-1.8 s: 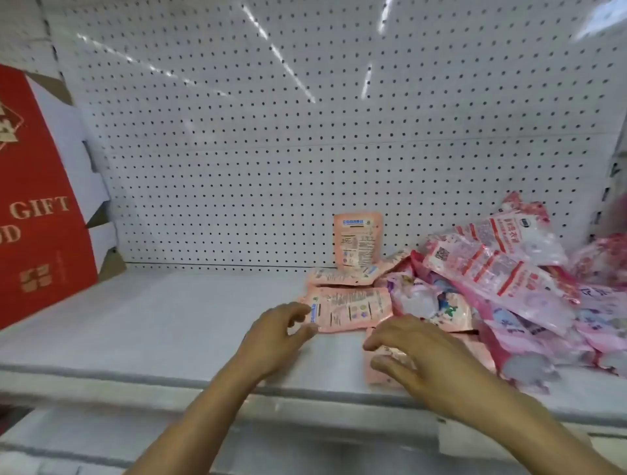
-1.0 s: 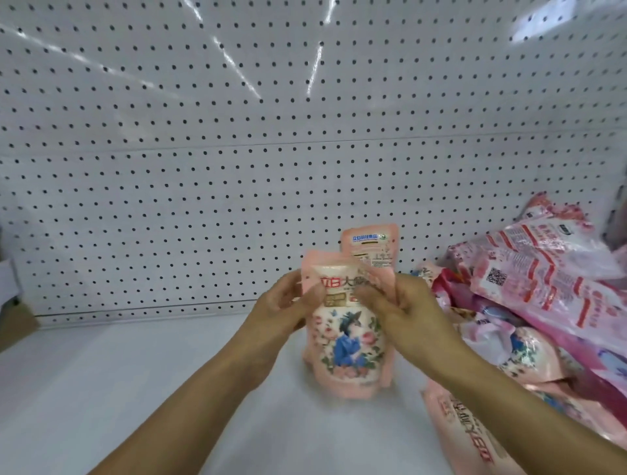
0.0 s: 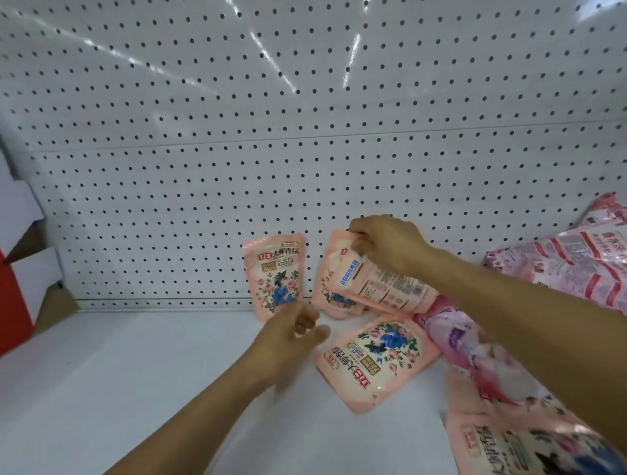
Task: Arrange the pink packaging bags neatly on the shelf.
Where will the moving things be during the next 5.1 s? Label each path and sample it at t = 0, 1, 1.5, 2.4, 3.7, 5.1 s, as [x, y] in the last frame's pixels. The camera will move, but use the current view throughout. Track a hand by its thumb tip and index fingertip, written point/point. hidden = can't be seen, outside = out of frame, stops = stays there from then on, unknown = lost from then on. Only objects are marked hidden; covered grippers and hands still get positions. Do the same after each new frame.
peach floral detergent pouch: [333, 284] [266, 294] [259, 285] [264, 263] stops
peach floral detergent pouch: [382, 281] [339, 264] [330, 266] stops
peach floral detergent pouch: [379, 359] [379, 359] [357, 370] [273, 321] [268, 320] [268, 320]
peach floral detergent pouch: [470, 394] [470, 394] [470, 394] [470, 394] [470, 394] [506, 392]
peach floral detergent pouch: [529, 449] [529, 449] [529, 449] [529, 449] [529, 449] outside
hot pink detergent pouch: [475, 351] [475, 351] [475, 351] [467, 340] [377, 307] [345, 261]
left hand: [329, 326]/[323, 320] [232, 273]/[242, 278] [293, 316]/[287, 289] [262, 281]/[260, 283] [389, 342]/[366, 310] outside/[468, 467]
right hand: [358, 239]/[364, 248] [363, 222]/[362, 232] [390, 383]/[362, 366] [464, 354]/[479, 334] [397, 243]/[394, 249] [497, 390]/[521, 368]

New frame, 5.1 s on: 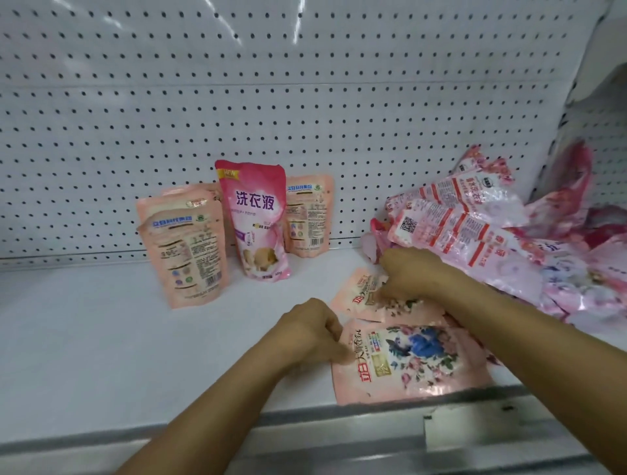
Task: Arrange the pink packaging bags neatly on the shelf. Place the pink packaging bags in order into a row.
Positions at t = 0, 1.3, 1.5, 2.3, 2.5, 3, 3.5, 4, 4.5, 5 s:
peach floral detergent pouch: [382, 299] [254, 263] [240, 267] [240, 260] [244, 257] [271, 252] [271, 252] [271, 252] [271, 252] hidden
peach floral detergent pouch: [409, 360] [184, 271] [177, 273] stops
pale pink blossom detergent pouch: [465, 245] [465, 245] [465, 245] [465, 245] [465, 245] [464, 249] [472, 254] [497, 209] [323, 222] [263, 258]
pale pink blossom detergent pouch: [465, 196] [465, 196] [465, 196] [465, 196] [465, 196] [465, 196] [465, 196] [465, 196] [469, 204] [427, 161]
left hand: [355, 356]/[342, 347] [189, 228]/[173, 196] [255, 228]/[245, 203] [250, 214]/[237, 222] [240, 224]/[237, 200] [504, 268]/[495, 225] [497, 289]/[485, 238] [500, 226]/[512, 220] [316, 203]/[316, 217] [245, 243]/[251, 241]
right hand: [373, 296]/[389, 278] [272, 249]/[272, 235] [261, 246]/[259, 236] [297, 290]/[298, 275] [348, 277]/[341, 270] [544, 295]/[503, 241] [535, 305]/[515, 242] [561, 177]/[524, 191] [517, 207]/[484, 196] [405, 87]/[395, 93]

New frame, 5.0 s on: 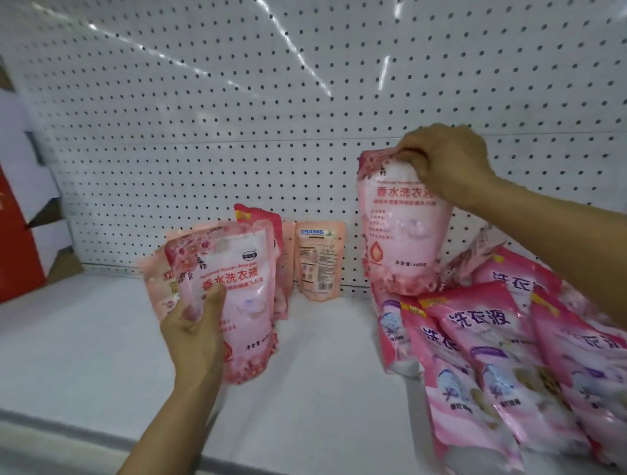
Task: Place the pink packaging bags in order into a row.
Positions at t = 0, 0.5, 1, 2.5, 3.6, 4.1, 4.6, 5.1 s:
pale pink blossom detergent pouch: [233, 299] [234, 295] [212, 231] stops
pale pink blossom detergent pouch: [404, 223] [320, 267] [332, 256] stops
hot pink detergent pouch: [458, 397] [458, 397] [458, 397] [272, 332] [188, 329] stops
hot pink detergent pouch: [500, 362] [500, 362] [500, 362] [506, 349] [300, 287] stops
hot pink detergent pouch: [394, 331] [394, 331] [394, 331] [394, 331] [394, 331] [410, 379] [419, 338] [291, 316]
left hand: [221, 283]/[224, 282] [221, 277]/[213, 269] [335, 289]/[328, 267] [227, 273]/[226, 262] [146, 295]/[72, 261] [398, 335]/[395, 350] [394, 262]/[405, 268] [257, 267]/[278, 273]
right hand: [400, 146]/[394, 150] [318, 209]/[318, 219] [418, 256]/[413, 240] [514, 267]/[516, 260] [348, 281]/[371, 252] [416, 454]/[397, 377] [410, 453]/[419, 382] [291, 393]/[297, 359]

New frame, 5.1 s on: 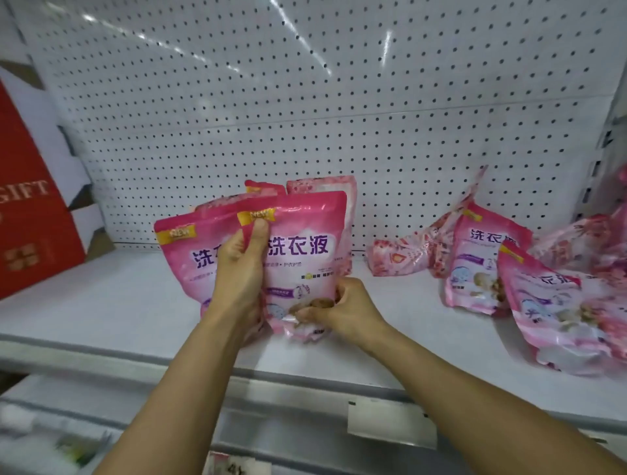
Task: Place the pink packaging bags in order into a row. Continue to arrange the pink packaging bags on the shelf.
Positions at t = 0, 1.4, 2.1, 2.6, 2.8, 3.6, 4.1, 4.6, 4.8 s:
hot pink detergent pouch: [485, 260] [485, 260] [485, 260] [485, 260] [485, 260] [485, 260] [483, 257] [448, 233] [472, 233]
pale pink blossom detergent pouch: [400, 255] [400, 255] [419, 245] [420, 199] [404, 208] [420, 181] stops
pale pink blossom detergent pouch: [453, 230] [484, 188] [482, 223] [476, 230] [476, 230] [413, 244] [381, 239] stops
left hand: [268, 220]/[284, 223] [477, 198]/[482, 208] [423, 232]/[418, 243] [386, 175]/[395, 187] [373, 190]/[382, 190] [397, 209]/[404, 222] [368, 216]/[362, 217] [392, 238]/[342, 217] [460, 264]/[421, 232]
right hand: [299, 321]/[303, 298] [519, 217]/[519, 177] [500, 211]/[504, 210] [502, 212]/[509, 210] [502, 212]/[507, 209] [443, 184]/[438, 169] [481, 208]/[492, 213] [432, 188]/[426, 187] [485, 188]/[485, 179]

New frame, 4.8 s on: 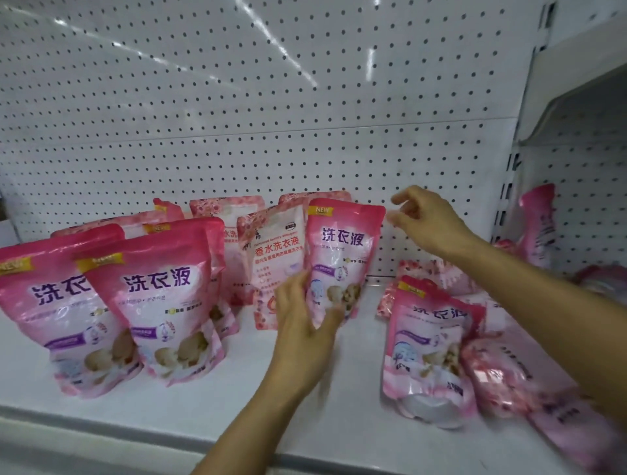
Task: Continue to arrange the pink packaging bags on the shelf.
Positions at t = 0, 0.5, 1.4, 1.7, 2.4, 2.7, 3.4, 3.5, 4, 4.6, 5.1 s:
hot pink detergent pouch: [431, 351] [424, 343] [268, 290] [261, 291] stops
pale pink blossom detergent pouch: [514, 370] [514, 370] [514, 370] [507, 375] [398, 399] [364, 317] [336, 281] stops
pale pink blossom detergent pouch: [460, 289] [460, 289] [460, 289] [460, 289] [460, 289] [460, 289] [453, 322] [445, 308] [418, 305] [408, 302] [423, 303]
pale pink blossom detergent pouch: hidden hidden [490, 298] [490, 298] [490, 298] [490, 298] [490, 298] [490, 298] [490, 298] [485, 239] [444, 250]
left hand: [341, 298]/[309, 261] [417, 328]/[413, 325] [263, 284]/[261, 282] [257, 305]/[220, 294] [383, 329]/[388, 342] [342, 263]/[341, 277] [304, 238]/[284, 189] [359, 260]/[354, 222] [388, 259]/[395, 274] [360, 264]/[370, 276] [372, 264]/[381, 279]
right hand: [385, 212]/[390, 202] [438, 272]/[451, 283] [351, 310]/[342, 286] [442, 381]/[460, 312] [417, 458]/[380, 416] [408, 439]/[397, 359] [504, 324]/[497, 297] [490, 289]/[477, 273] [462, 230]/[463, 207] [463, 191]/[473, 200] [425, 208]/[413, 207]

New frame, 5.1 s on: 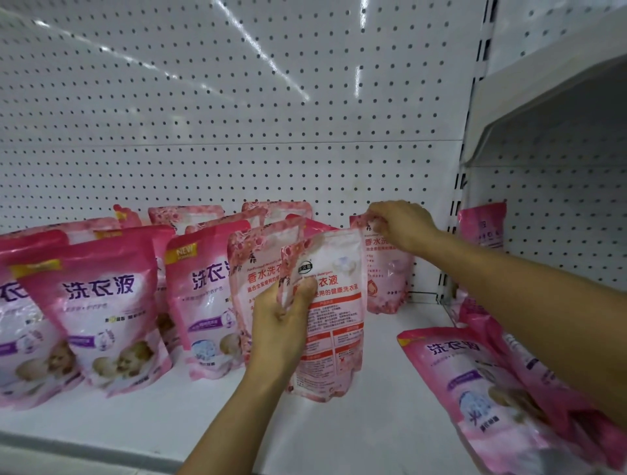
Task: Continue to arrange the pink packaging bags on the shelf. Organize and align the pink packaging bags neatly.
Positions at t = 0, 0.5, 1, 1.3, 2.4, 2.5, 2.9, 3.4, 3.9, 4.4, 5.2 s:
pale pink blossom detergent pouch: [326, 313] [354, 306] [358, 265] [373, 287] stops
pale pink blossom detergent pouch: [384, 262] [404, 264] stops
hot pink detergent pouch: [480, 397] [480, 397] [480, 397] [493, 399] [327, 316] [324, 314] [322, 290] stops
hot pink detergent pouch: [554, 382] [554, 382] [554, 382] [554, 382] [538, 374] [530, 354] [470, 382] [387, 360] [290, 341] [256, 326] [256, 326]
hot pink detergent pouch: [556, 323] [556, 323] [556, 323] [556, 323] [556, 323] [556, 323] [556, 323] [556, 323] [556, 323] [539, 330] [511, 418]
left hand: [312, 275]/[323, 290] [336, 265]/[343, 276] [369, 300]/[347, 262] [434, 333]/[406, 311] [320, 228]/[318, 230] [300, 241]/[297, 218] [497, 357]/[487, 299] [335, 281]/[340, 320] [231, 275]/[242, 296] [363, 392]/[373, 357] [475, 288]/[438, 267]
right hand: [378, 222]/[368, 220] [357, 337]/[352, 301] [361, 304]/[363, 287] [459, 401]/[466, 386] [574, 407]/[551, 382] [584, 370]/[562, 364] [480, 315]/[487, 332] [451, 305]/[437, 313] [319, 396]/[322, 392] [482, 364]/[510, 335] outside/[449, 425]

